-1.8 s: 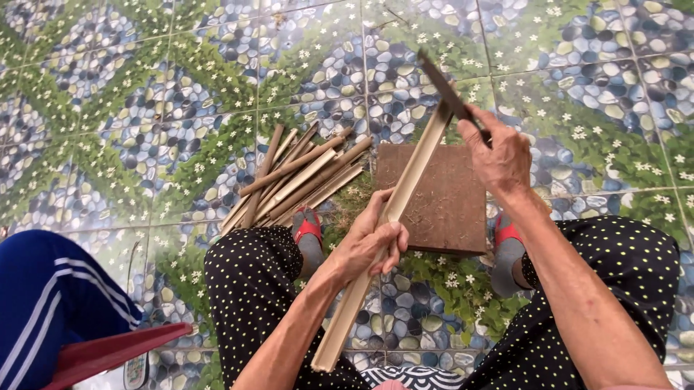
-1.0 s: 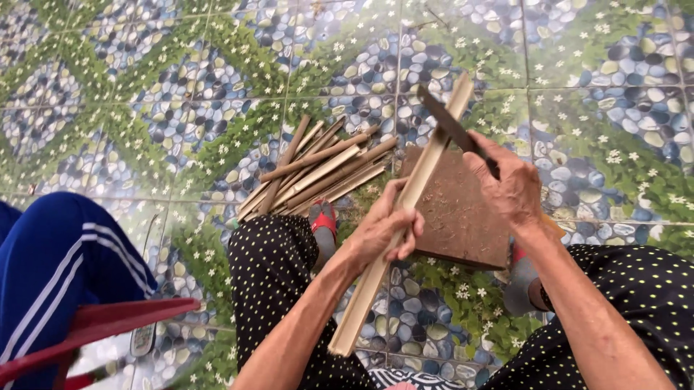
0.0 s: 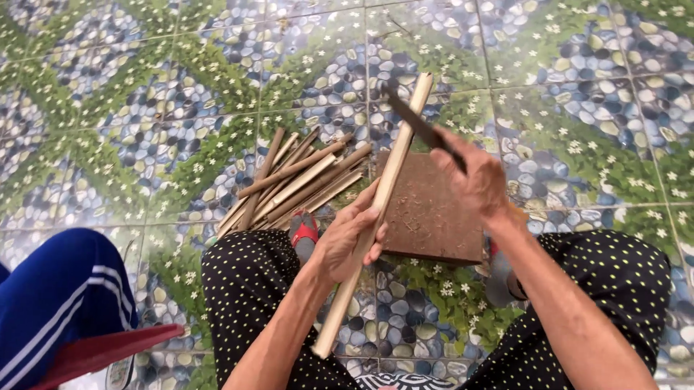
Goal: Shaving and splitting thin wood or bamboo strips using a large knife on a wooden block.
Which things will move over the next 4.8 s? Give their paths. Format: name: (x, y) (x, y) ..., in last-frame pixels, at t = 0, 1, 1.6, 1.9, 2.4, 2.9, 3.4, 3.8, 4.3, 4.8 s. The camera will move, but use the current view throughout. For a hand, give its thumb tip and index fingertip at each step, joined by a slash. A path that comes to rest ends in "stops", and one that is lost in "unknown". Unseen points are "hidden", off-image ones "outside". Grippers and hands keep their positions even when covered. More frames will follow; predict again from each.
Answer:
split bamboo strip: (376, 212) (379, 214) (380, 210) (362, 206) (375, 210) (387, 222) (362, 209) (371, 208) (386, 219) (380, 218)
large knife with wooden handle: (455, 158) (449, 168) (482, 158) (417, 203) (441, 178) (478, 144) (434, 194) (433, 181) (476, 149) (459, 157)
left hand: (377, 209)/(383, 182) (391, 215)/(394, 183) (383, 205)/(395, 187) (378, 201)/(373, 176) (387, 217)/(386, 175) (393, 237)/(404, 191) (372, 203)/(376, 172) (381, 209)/(386, 177) (394, 225)/(405, 189) (387, 222)/(395, 185)
right hand: (434, 155)/(434, 131) (425, 165)/(425, 142) (457, 138)/(453, 128) (392, 201)/(387, 174) (415, 176)/(413, 154) (456, 138)/(460, 120) (410, 190)/(406, 165) (408, 182)/(409, 157) (454, 144)/(457, 125) (434, 153)/(435, 134)

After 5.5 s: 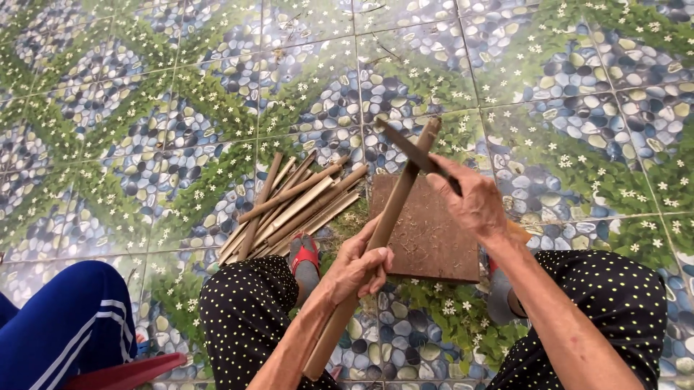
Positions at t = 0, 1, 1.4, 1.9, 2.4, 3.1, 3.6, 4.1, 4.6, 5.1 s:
split bamboo strip: (376, 246) (364, 226) (368, 230) (378, 237) (401, 242) (356, 222) (363, 223) (387, 246) (384, 214) (345, 201)
large knife with wooden handle: (451, 181) (412, 217) (431, 193) (465, 169) (512, 143) (409, 208) (417, 201) (500, 146) (477, 175) (452, 199)
left hand: (384, 252)/(392, 212) (363, 223)/(369, 202) (366, 229)/(372, 204) (377, 239)/(385, 213) (392, 256)/(402, 225) (351, 213)/(362, 202) (358, 217)/(367, 200) (386, 244)/(392, 225) (390, 216)/(398, 219) (336, 202)/(334, 189)
right hand: (432, 175)/(428, 160) (397, 219)/(389, 195) (415, 187)/(406, 176) (441, 160)/(447, 139) (500, 130)/(507, 115) (392, 213)/(392, 186) (398, 206)/(398, 179) (506, 129)/(494, 129) (462, 153)/(466, 169) (429, 184)/(438, 194)

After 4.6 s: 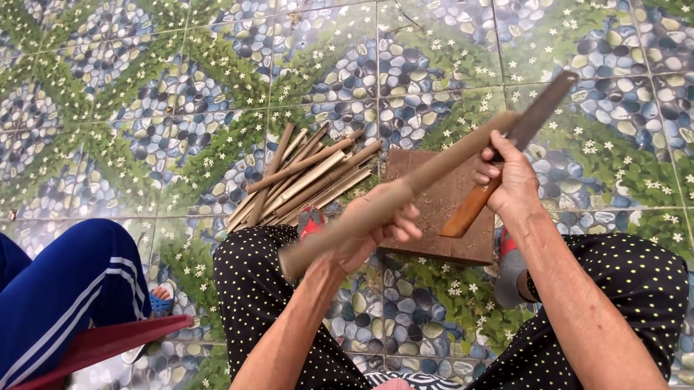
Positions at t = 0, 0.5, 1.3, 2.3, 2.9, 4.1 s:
split bamboo strip: (403, 191) (365, 174) (367, 181) (363, 173) (363, 173) (357, 177)
large knife with wooden handle: (506, 155) (475, 180) (447, 209) (446, 201) (439, 211) (432, 208)
left hand: (412, 192)/(419, 196) (356, 174)/(353, 160) (374, 179)/(371, 165) (358, 173)/(359, 162) (347, 168)/(341, 169) (350, 166)/(342, 172)
right hand: (491, 130)/(494, 147) (452, 163)/(460, 174) (414, 192)/(417, 177) (431, 187)/(423, 189) (428, 181)/(431, 192) (422, 185)/(423, 192)

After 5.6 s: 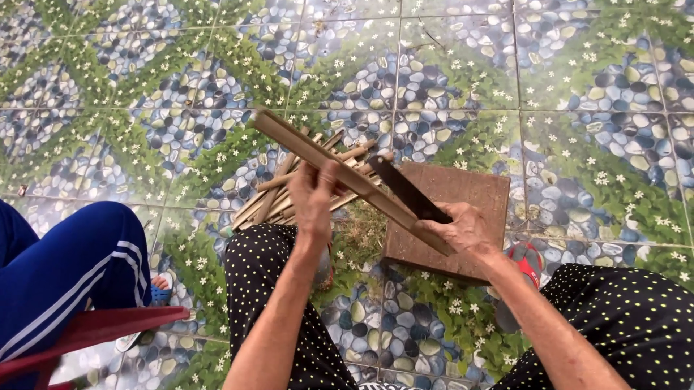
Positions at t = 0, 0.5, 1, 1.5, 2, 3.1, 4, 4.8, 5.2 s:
split bamboo strip: (356, 182) (353, 166) (372, 170) (383, 183) (391, 191) (417, 213) (429, 223) (417, 199) (414, 200)
large knife with wooden handle: (445, 222) (429, 227) (436, 212) (435, 210) (437, 207) (519, 148) (562, 141) (481, 182) (477, 186)
left hand: (334, 163)/(337, 162) (354, 171)/(345, 156) (381, 192)/(374, 164) (385, 194)/(385, 173) (391, 195)/(394, 182) (410, 229)/(424, 209) (415, 245)/(434, 217) (406, 228)/(416, 194) (395, 231)/(407, 190)
right hand: (432, 208)/(432, 217) (404, 235)/(419, 240) (424, 203)/(419, 216) (420, 207)/(415, 180) (417, 206)/(411, 178) (510, 145)/(517, 127) (555, 135)/(565, 116) (465, 177)/(471, 145) (456, 182)/(461, 154)

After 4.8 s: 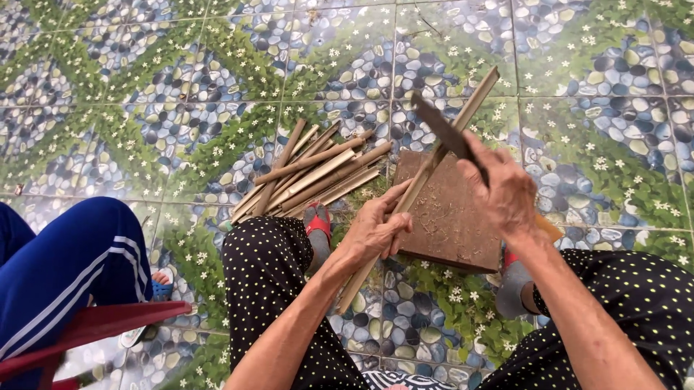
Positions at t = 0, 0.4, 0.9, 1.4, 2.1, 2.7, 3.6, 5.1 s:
split bamboo strip: (415, 188) (413, 189) (424, 191) (433, 194) (422, 196) (407, 194) (401, 196) (400, 197)
large knife with wooden handle: (480, 169) (476, 174) (520, 148) (582, 122) (490, 165) (461, 185) (446, 196) (451, 187)
left hand: (405, 217)/(414, 183) (394, 221)/(406, 180) (396, 229)/(416, 184) (413, 229)/(416, 187) (424, 224)/(428, 189) (416, 216)/(414, 184) (406, 214)/(410, 184) (409, 207)/(405, 176)
right hand: (464, 165)/(470, 132) (455, 170)/(460, 141) (503, 139)/(510, 120) (591, 115)/(582, 94) (472, 154)/(473, 152) (437, 181)/(442, 158) (424, 193)/(426, 170) (429, 179)/(432, 159)

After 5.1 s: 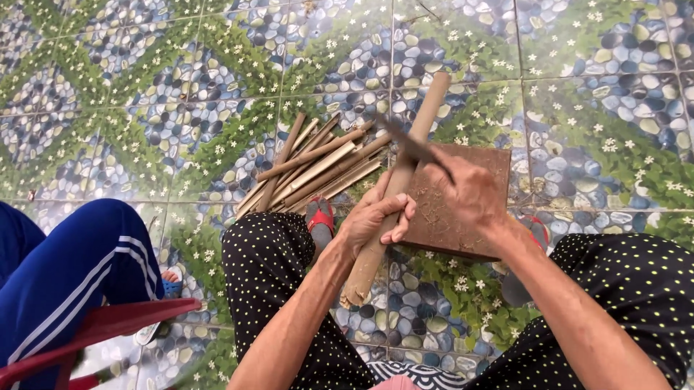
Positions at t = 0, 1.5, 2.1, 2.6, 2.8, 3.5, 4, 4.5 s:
split bamboo strip: (397, 188) (409, 191) (454, 193) (410, 144) (405, 158) (422, 204) (435, 192) (448, 194)
large knife with wooden handle: (448, 177) (469, 160) (553, 130) (479, 147) (471, 151) (479, 153) (488, 155) (501, 152)
left hand: (406, 199)/(401, 167) (416, 211)/(416, 168) (441, 230)/(454, 198) (406, 189)/(408, 175) (402, 186)/(406, 178) (425, 207)/(431, 188) (427, 215)/(432, 197) (437, 222)/(437, 212)
right hand: (425, 169)/(429, 149) (453, 150)/(450, 138) (561, 100)/(543, 116) (465, 140)/(458, 137) (456, 146)/(448, 142) (452, 149)/(458, 168) (461, 142)/(466, 163) (478, 134)/(482, 156)

